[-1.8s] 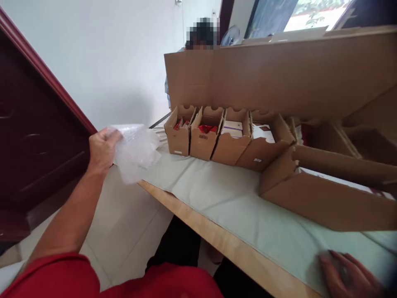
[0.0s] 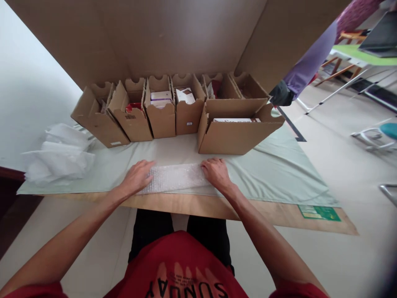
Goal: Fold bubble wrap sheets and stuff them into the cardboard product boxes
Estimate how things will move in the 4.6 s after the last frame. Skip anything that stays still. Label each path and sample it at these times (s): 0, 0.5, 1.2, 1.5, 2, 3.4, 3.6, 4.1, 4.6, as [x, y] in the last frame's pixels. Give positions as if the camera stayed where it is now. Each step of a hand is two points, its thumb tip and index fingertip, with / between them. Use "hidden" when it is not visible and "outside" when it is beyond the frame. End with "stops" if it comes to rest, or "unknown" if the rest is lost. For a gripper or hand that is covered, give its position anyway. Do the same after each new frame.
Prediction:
long bubble wrap sheet: [177, 176] [183, 179] [192, 185] [188, 194] [186, 194] [198, 183] [194, 181] stops
left hand: [150, 176]/[155, 164] [161, 175]/[168, 159] [147, 197]/[153, 197] [153, 220]/[159, 198] [157, 195]/[160, 182] [200, 181]/[201, 164] [163, 173]/[162, 162] [183, 175]/[185, 163] [172, 186]/[176, 176]
right hand: [204, 166]/[203, 167] [206, 171]/[205, 175] [238, 208]/[234, 210] [225, 223]/[223, 212] [221, 201]/[219, 189] [204, 171]/[205, 159] [237, 179]/[237, 170] [207, 173]/[209, 164] [220, 185]/[219, 175]

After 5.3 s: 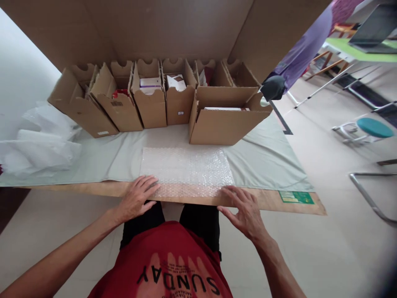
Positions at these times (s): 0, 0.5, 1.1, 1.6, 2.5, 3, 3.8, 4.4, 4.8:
long bubble wrap sheet: [187, 171] [187, 177] [192, 173] [190, 172] [197, 174] [194, 173] [191, 174] [190, 182] [175, 176]
left hand: [153, 198]/[160, 186] [148, 196]/[146, 201] [149, 177]/[148, 179] [153, 165]/[150, 168] [195, 190]/[196, 173] [190, 187]/[192, 174] [158, 180]/[165, 173] [158, 144]/[166, 144] [150, 166]/[165, 156]
right hand: [219, 204]/[221, 188] [227, 203]/[222, 198] [238, 186]/[238, 187] [233, 177]/[235, 178] [233, 178]/[241, 173] [206, 181]/[209, 171] [229, 173]/[229, 169] [212, 208]/[215, 199] [184, 216]/[180, 203]

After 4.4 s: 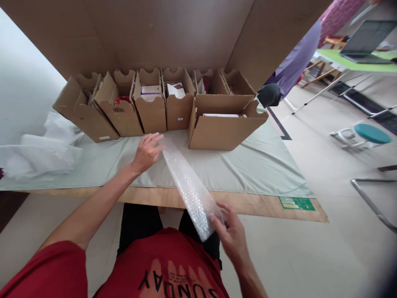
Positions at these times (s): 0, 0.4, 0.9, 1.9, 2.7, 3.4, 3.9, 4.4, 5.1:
long bubble wrap sheet: [189, 187] [174, 181] [169, 180] [170, 163] [170, 161] [167, 165] [166, 164] [165, 161] [160, 182]
left hand: [157, 149]/[165, 149] [149, 171]/[164, 161] [159, 190]/[166, 189] [159, 176]/[158, 164] [160, 181]/[163, 169] [158, 182]/[162, 181] [158, 172]/[158, 166] [159, 170]/[156, 163] [157, 187]/[158, 170]
right hand: [211, 214]/[214, 204] [182, 222]/[179, 208] [192, 219]/[195, 194] [179, 178]/[182, 164] [170, 188]/[166, 173] [175, 182]/[173, 172] [174, 171]/[178, 160] [168, 176]/[164, 169] [166, 183]/[160, 180]

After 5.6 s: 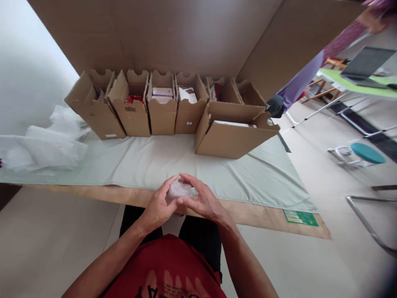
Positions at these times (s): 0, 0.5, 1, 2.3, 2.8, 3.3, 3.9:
long bubble wrap sheet: [180, 190] [203, 188] [266, 110] hidden [218, 123] [218, 123] [200, 143]
cardboard box with Super Meal pack: [233, 133] [233, 133] [237, 137] [239, 134] [241, 131] [240, 138] [236, 152]
left hand: [179, 197]/[176, 176] [191, 193]/[198, 182] [216, 130]/[226, 123] [212, 134]/[224, 125] [201, 139]/[200, 123] [217, 144]/[209, 126] [198, 165]/[191, 146]
right hand: [179, 197]/[180, 177] [212, 189]/[212, 186] [279, 105]/[282, 100] [214, 125]/[208, 127] [300, 126]/[295, 126] [259, 142]/[258, 135] [253, 167]/[255, 153]

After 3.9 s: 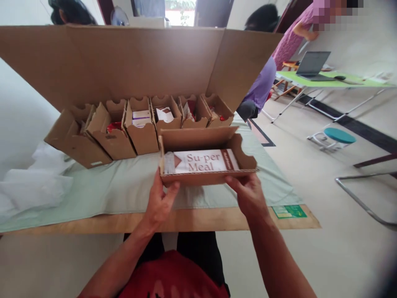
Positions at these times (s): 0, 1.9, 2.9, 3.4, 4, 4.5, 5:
cardboard box with Super Meal pack: [205, 163] [253, 126] [244, 118] [234, 114] stops
cardboard box with red and clear snack packets: [218, 112] [218, 112] [218, 112] [218, 112] [222, 140] [247, 192] [209, 161]
left hand: [174, 182]/[167, 164] [238, 155]/[226, 144] [218, 177]/[219, 166] [218, 177]/[220, 168] [188, 191]/[192, 182] [199, 187]/[195, 164] [180, 185]/[174, 168]
right hand: [220, 175]/[224, 160] [249, 135]/[248, 131] [237, 139]/[237, 136] [233, 133]/[237, 122] [230, 146]/[227, 145] [280, 237]/[304, 211] [226, 182]/[232, 175]

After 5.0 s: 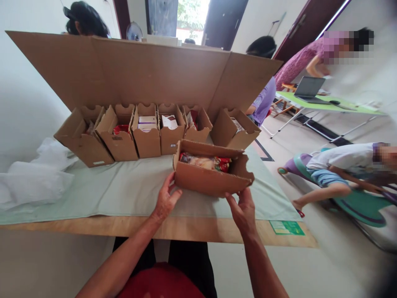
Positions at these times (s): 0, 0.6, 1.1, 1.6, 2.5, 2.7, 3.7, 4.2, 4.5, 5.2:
cardboard box with red and clear snack packets: [211, 170] [210, 149] [202, 152] stops
short bubble wrap sheet: hidden hidden hidden [100, 193] [158, 190] [173, 192] [178, 204] [181, 203] [180, 205] [178, 216]
curled piece of bubble wrap: hidden hidden hidden [62, 197] [84, 193] stops
left hand: [181, 191]/[176, 173] [183, 177]/[178, 160] [73, 188]/[49, 180] [123, 196]/[124, 195] [138, 210]/[139, 198] [141, 207]/[137, 194] [175, 207]/[177, 194] [172, 219]/[178, 202] [158, 227]/[165, 209] [149, 233]/[151, 237]
right hand: [226, 192]/[232, 185] [211, 169]/[216, 170] unknown

